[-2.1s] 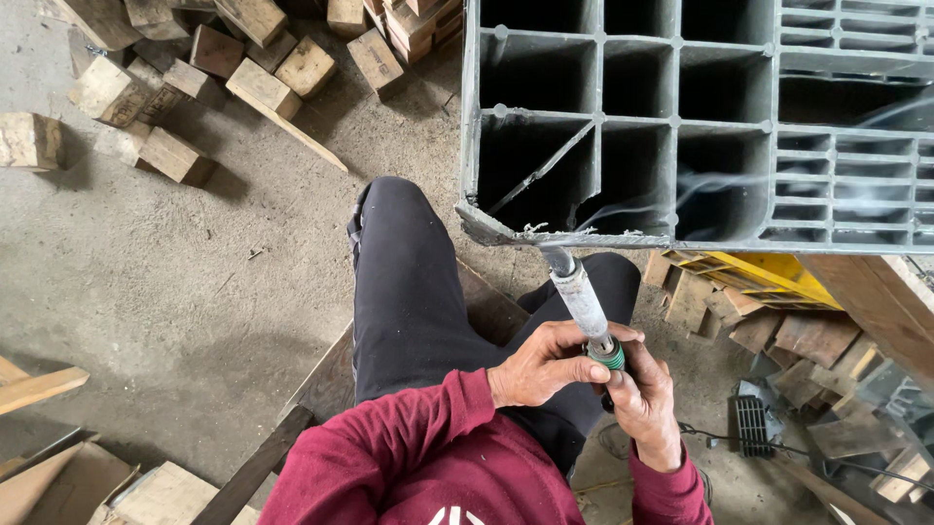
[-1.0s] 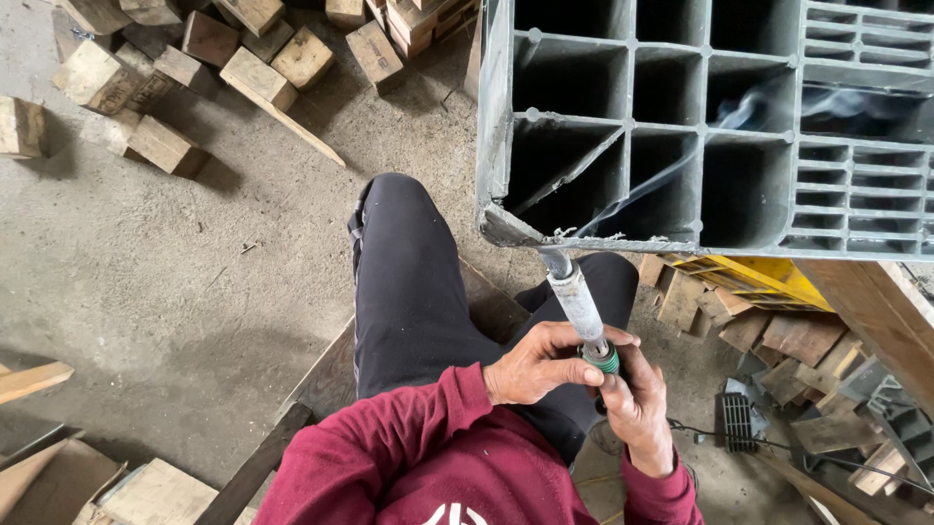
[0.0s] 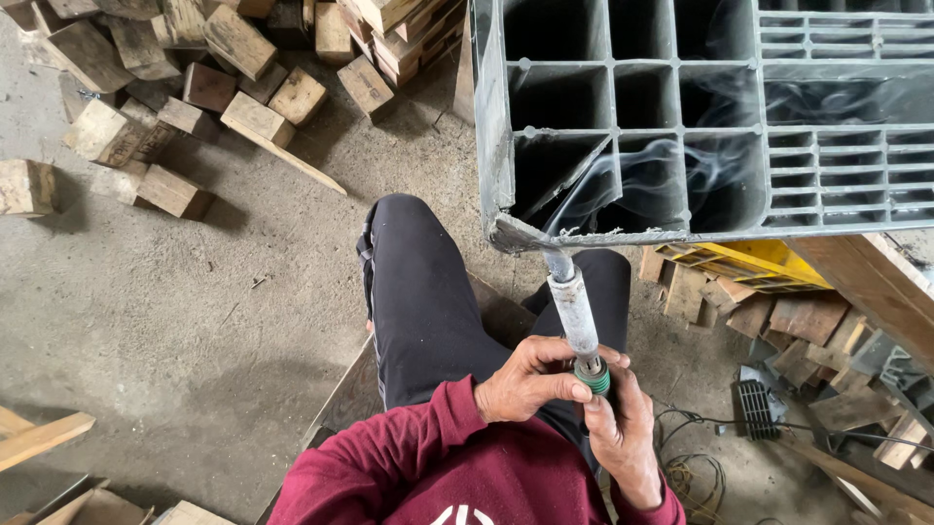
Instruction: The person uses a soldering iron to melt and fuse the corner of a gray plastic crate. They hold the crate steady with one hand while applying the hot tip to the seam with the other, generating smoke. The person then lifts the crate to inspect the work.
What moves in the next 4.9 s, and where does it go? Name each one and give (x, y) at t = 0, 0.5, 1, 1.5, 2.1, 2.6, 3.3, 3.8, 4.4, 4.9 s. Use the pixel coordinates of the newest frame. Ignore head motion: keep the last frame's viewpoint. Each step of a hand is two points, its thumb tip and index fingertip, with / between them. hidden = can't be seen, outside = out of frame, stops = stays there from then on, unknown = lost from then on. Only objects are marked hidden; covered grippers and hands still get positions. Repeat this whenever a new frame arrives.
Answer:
soldering iron with green and black handle: (581, 335) (567, 339) (557, 345) (585, 346) (618, 328) (604, 329) (592, 353) (611, 350) (621, 329) (646, 333)
left hand: (586, 392)/(616, 363) (573, 394)/(603, 368) (558, 402)/(592, 378) (591, 401)/(616, 369) (635, 386)/(657, 351) (618, 388)/(644, 367) (589, 410)/(626, 381) (618, 408)/(646, 375) (640, 385)/(663, 353) (662, 390)/(686, 354)
right hand: (591, 392)/(594, 365) (579, 397)/(581, 373) (559, 405)/(569, 379) (601, 400)/(599, 365) (650, 385)/(634, 352) (634, 388)/(637, 358) (595, 415)/(614, 387) (630, 404)/(632, 376) (646, 380)/(657, 349) (671, 384)/(674, 358)

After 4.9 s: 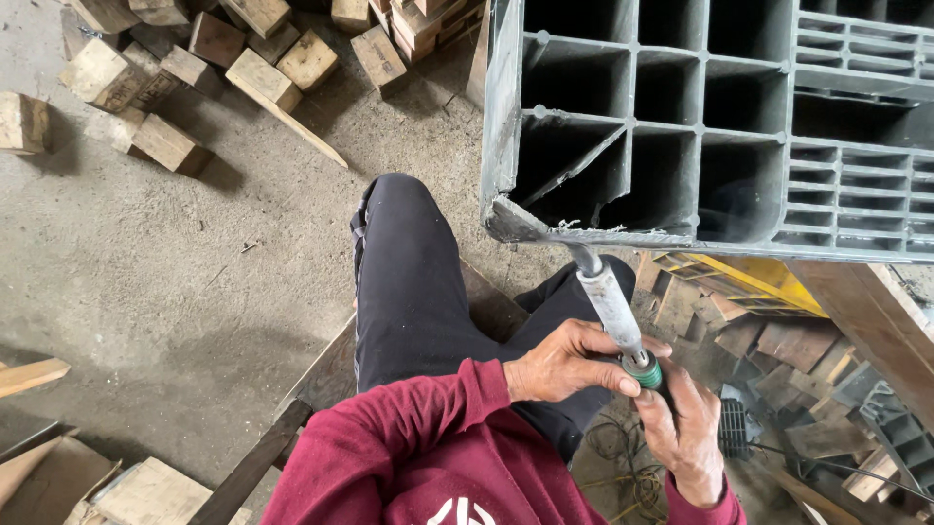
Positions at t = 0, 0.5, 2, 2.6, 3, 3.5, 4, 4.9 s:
soldering iron with green and black handle: (623, 331) (612, 327) (609, 337) (537, 365) (550, 359) (550, 349) (604, 326) (609, 325)
left hand: (633, 388)/(660, 355) (621, 382)/(648, 346) (613, 403)/(634, 369) (554, 442)/(570, 406) (553, 431)/(581, 405) (554, 421)/(578, 396) (618, 381)/(635, 355) (622, 375)/(640, 344)
right hand: (643, 385)/(650, 359) (630, 379)/(636, 353) (626, 398)/(624, 367) (579, 418)/(533, 421) (574, 435)/(531, 406) (574, 422)/(532, 407) (622, 380)/(620, 354) (634, 378)/(626, 349)

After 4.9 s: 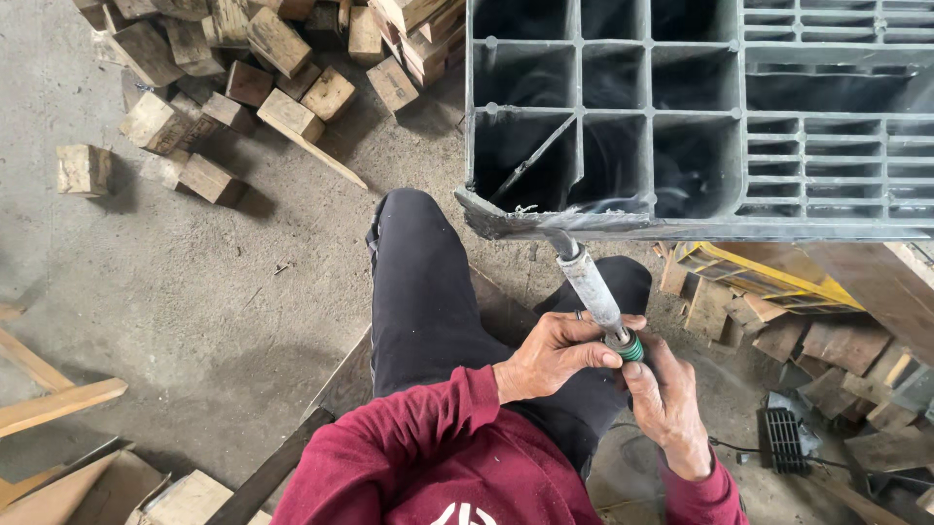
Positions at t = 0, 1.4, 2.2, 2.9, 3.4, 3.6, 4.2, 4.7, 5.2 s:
soldering iron with green and black handle: (604, 311) (587, 308) (608, 314) (619, 318) (595, 311) (588, 310) (578, 310) stops
left hand: (615, 359)/(635, 328) (597, 354)/(619, 327) (614, 362)/(641, 340) (621, 360)/(636, 329) (604, 351)/(620, 316) (599, 351)/(614, 313) (587, 348)/(606, 311) (579, 356)/(598, 323) (579, 358)/(605, 327)
right hand: (631, 363)/(627, 337) (614, 359)/(615, 335) (631, 364)/(642, 342) (633, 364)/(613, 344) (614, 358)/(600, 336) (608, 355)/(597, 332) (601, 354)/(593, 336) (593, 358)/(592, 345) (593, 362)/(607, 331)

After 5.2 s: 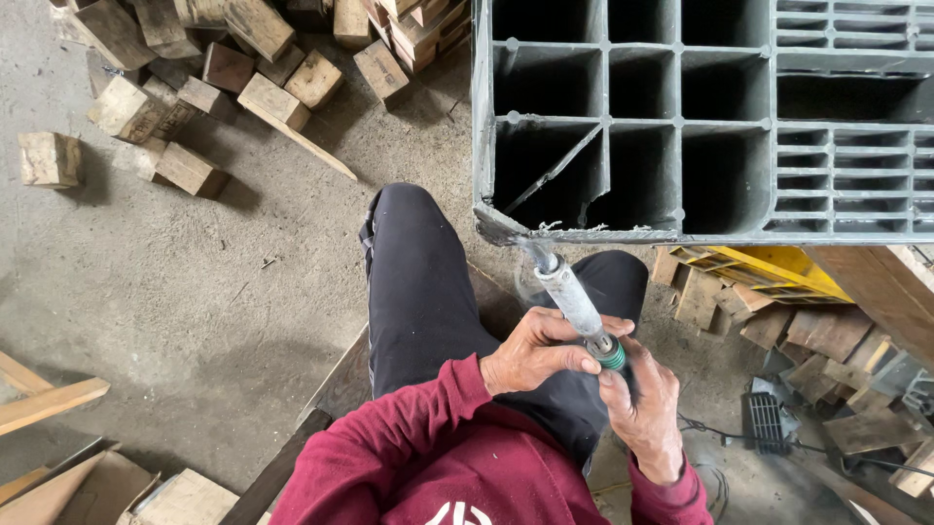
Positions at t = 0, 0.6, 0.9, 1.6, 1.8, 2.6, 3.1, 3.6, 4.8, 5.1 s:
soldering iron with green and black handle: (585, 319) (582, 319) (589, 319) (611, 318) (599, 313) (569, 320) (565, 337) (566, 336) (578, 328) (571, 328)
left hand: (591, 366)/(617, 334) (590, 373)/(613, 335) (596, 370)/(620, 333) (610, 365)/(629, 330) (601, 360)/(620, 325) (570, 370)/(593, 336) (558, 389)/(587, 363) (552, 387)/(582, 361) (575, 382)/(603, 348) (567, 383)/(599, 349)
right hand: (603, 368)/(615, 335) (604, 372)/(603, 353) (607, 369)/(613, 341) (623, 365)/(608, 349) (614, 359)/(602, 343) (583, 369)/(590, 343) (565, 395)/(586, 366) (561, 394)/(580, 364) (578, 386)/(587, 359) (578, 388)/(592, 355)

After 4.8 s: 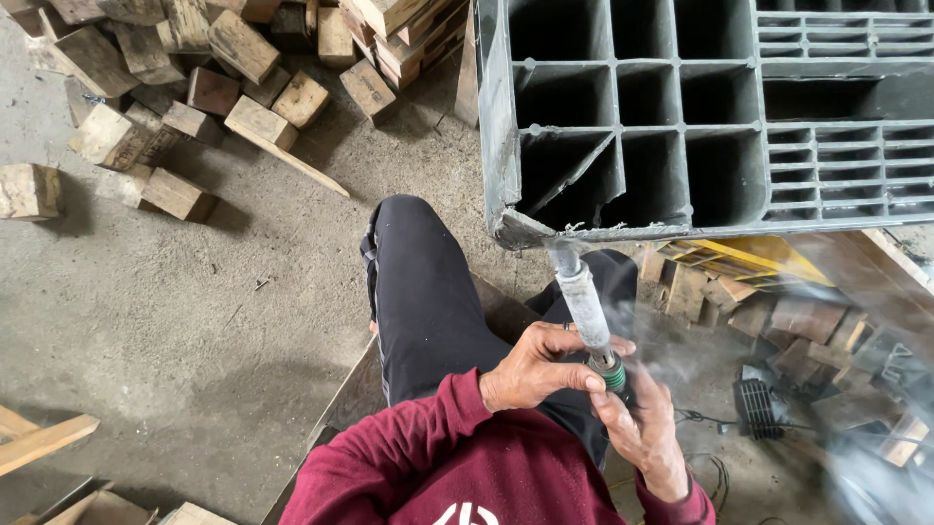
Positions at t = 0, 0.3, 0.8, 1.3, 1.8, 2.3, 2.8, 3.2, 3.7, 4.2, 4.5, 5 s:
soldering iron with green and black handle: (594, 331) (588, 331) (586, 340) (589, 332) (599, 318) (577, 329) (569, 343) (571, 336) (602, 333) (591, 330) (574, 328) (562, 344)
left hand: (601, 383)/(624, 348) (593, 384)/(620, 349) (579, 389)/(609, 365) (598, 384)/(616, 368) (613, 369)/(631, 335) (591, 379)/(615, 350) (572, 402)/(599, 375) (580, 391)/(603, 364) (608, 386)/(632, 351) (596, 381)/(619, 347) (578, 379)/(603, 349) (571, 401)/(603, 375)
right hand: (597, 387)/(601, 361) (596, 389)/(606, 356) (580, 396)/(604, 369) (599, 390)/(610, 360) (608, 369)/(614, 341) (588, 387)/(598, 352) (562, 399)/(583, 369) (571, 394)/(584, 365) (599, 383)/(611, 355) (587, 377)/(596, 349) (579, 379)/(592, 348) (572, 406)/(592, 373)

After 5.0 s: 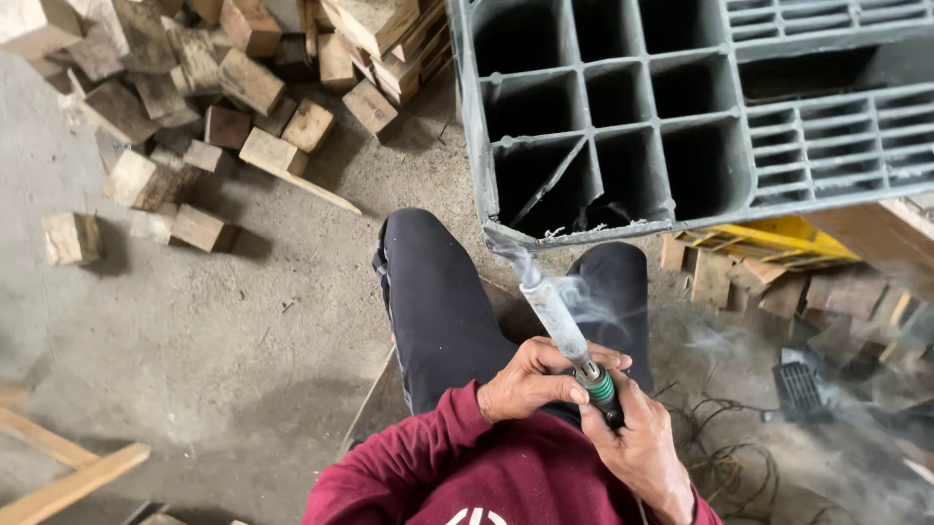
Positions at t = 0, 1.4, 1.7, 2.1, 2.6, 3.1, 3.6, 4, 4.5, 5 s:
soldering iron with green and black handle: (571, 341) (598, 326) (594, 320) (603, 312) (628, 314) (606, 309) (611, 309) (624, 314) stops
left hand: (579, 397)/(611, 370) (617, 378)/(629, 355) (613, 371)/(630, 341) (624, 362)/(641, 335) (641, 361)/(656, 322) (625, 353)/(639, 313) (630, 353)/(646, 313) (637, 353)/(650, 315) (646, 358)/(656, 320) (638, 359)/(650, 323)
right hand: (587, 404)/(606, 369) (607, 380)/(611, 345) (608, 372)/(615, 337) (621, 364)/(631, 328) (631, 362)/(637, 337) (617, 356)/(623, 325) (622, 356)/(631, 323) (620, 353)/(626, 327) (623, 356)/(629, 325) (614, 356)/(616, 329)

